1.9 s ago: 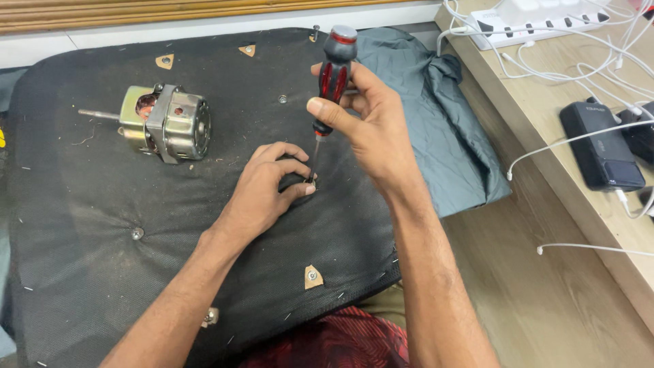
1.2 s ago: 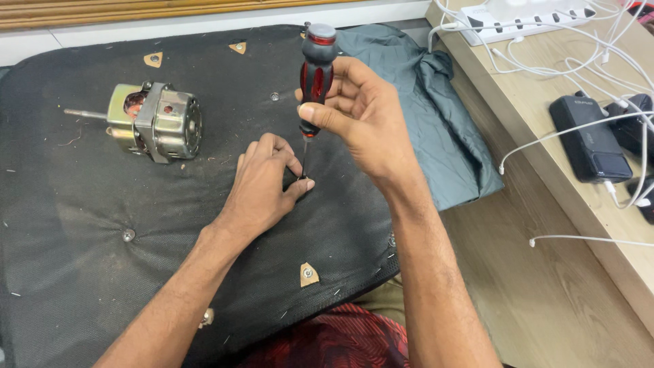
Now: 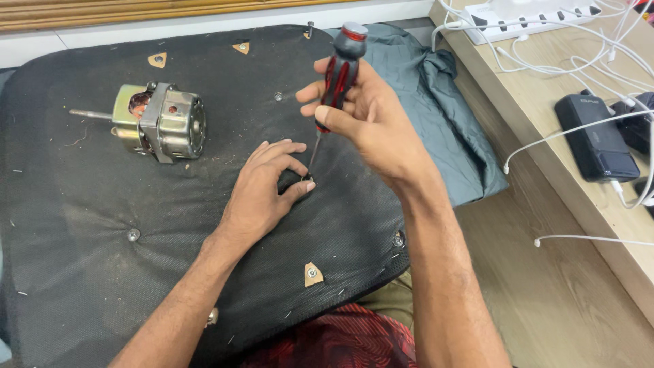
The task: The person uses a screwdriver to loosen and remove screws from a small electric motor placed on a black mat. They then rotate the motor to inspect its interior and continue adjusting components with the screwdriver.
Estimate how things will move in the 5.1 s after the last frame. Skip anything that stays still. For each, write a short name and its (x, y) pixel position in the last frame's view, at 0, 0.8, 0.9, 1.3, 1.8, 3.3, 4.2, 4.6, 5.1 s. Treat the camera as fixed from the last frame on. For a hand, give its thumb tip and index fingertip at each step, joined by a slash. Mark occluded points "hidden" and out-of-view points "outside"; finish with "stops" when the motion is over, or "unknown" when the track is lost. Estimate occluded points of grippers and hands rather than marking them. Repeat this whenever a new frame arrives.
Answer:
right hand: (316, 113)/(318, 67) (299, 122)/(318, 90) (295, 116)/(317, 90) (306, 134)/(325, 102) (299, 129)/(302, 86) (309, 125)/(325, 92) (314, 128)/(313, 85) (312, 129)/(308, 86) (303, 126)/(297, 87)

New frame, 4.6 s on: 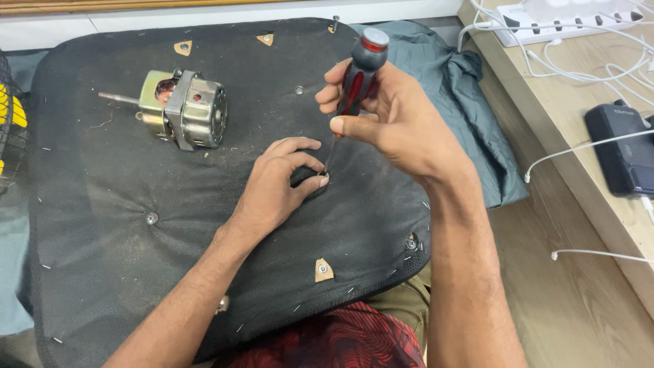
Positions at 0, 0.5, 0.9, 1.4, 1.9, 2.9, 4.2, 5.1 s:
red and black screwdriver: (352, 96) (353, 101) (347, 106) (353, 111) (362, 116) (330, 102) (351, 93) (355, 95)
right hand: (334, 125)/(333, 81) (325, 122)/(323, 81) (325, 138)/(339, 107) (320, 69)/(343, 111) (331, 74)/(346, 113) (308, 115)/(325, 97) (331, 103)/(340, 72) (333, 97)/(344, 70)

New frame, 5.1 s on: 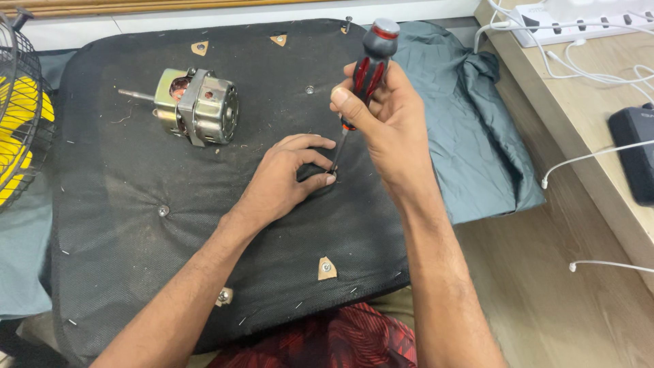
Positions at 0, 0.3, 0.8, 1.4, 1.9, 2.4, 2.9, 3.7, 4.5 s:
red and black screwdriver: (361, 92) (350, 88) (356, 88) (355, 91) (360, 92) (345, 90) (349, 90) (363, 95) (353, 86)
right hand: (338, 94)/(350, 67) (346, 89)/(343, 67) (336, 94)/(351, 62) (328, 100)/(344, 68) (331, 102)/(346, 72) (331, 99)/(337, 64) (340, 97)/(344, 73) (336, 100)/(342, 70) (339, 95)/(350, 66)

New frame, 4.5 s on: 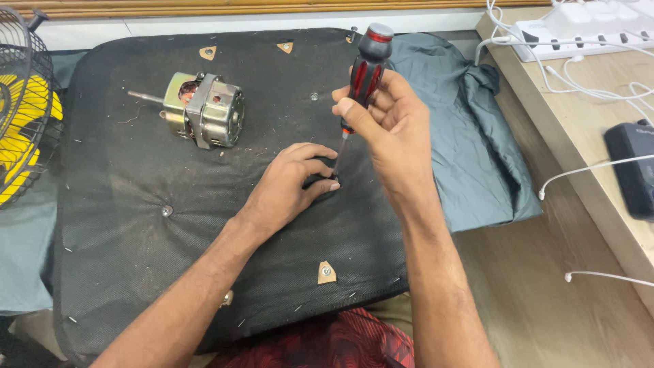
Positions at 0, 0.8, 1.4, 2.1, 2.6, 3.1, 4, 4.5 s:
red and black screwdriver: (359, 96) (363, 97) (370, 97) (363, 97) (373, 101) (364, 102) (369, 105) (363, 104)
right hand: (345, 104)/(356, 76) (355, 110)/(360, 74) (343, 102)/(357, 75) (343, 109)/(354, 69) (354, 111)/(359, 65) (342, 129)/(349, 86) (342, 129)/(362, 103) (337, 131)/(357, 102)

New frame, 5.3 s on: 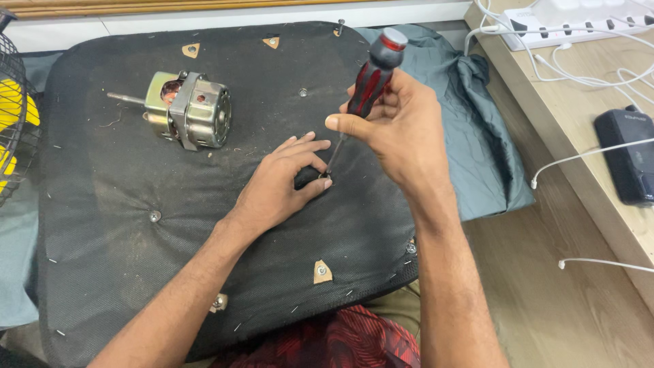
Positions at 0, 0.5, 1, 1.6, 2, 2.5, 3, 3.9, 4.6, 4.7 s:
red and black screwdriver: (363, 98) (363, 98) (364, 99) (356, 98) (350, 97) (353, 98) (349, 99) (352, 99) (348, 101) (354, 98)
right hand: (337, 124)/(357, 96) (338, 124)/(347, 76) (337, 123)/(355, 96) (335, 130)/(356, 106) (336, 130)/(357, 107) (328, 126)/(331, 80) (328, 127)/(344, 100) (323, 124)/(339, 83) (327, 128)/(347, 98) (325, 124)/(332, 81)

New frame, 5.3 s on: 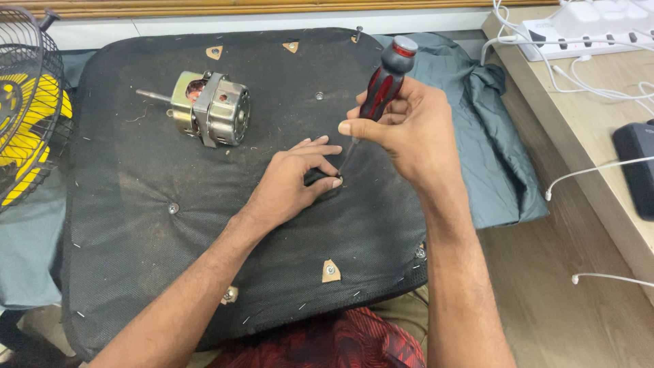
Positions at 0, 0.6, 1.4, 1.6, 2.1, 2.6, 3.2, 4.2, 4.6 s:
red and black screwdriver: (374, 103) (401, 86) (320, 127) (315, 127) (301, 124) (301, 119) (302, 107) (302, 101) (303, 101)
left hand: (339, 185)/(336, 177) (298, 183)/(284, 170) (224, 145)/(166, 100) (223, 142)/(164, 96) (229, 140)/(171, 107) (212, 136)/(192, 118) (215, 136)/(197, 125) stops
right hand: (349, 126)/(364, 101) (377, 80)/(394, 72) (343, 126)/(349, 112) (339, 127)/(345, 112) (327, 122)/(328, 118) (333, 114)/(323, 109) (331, 100)/(326, 96) (324, 92)/(330, 88) (325, 98)/(329, 83)

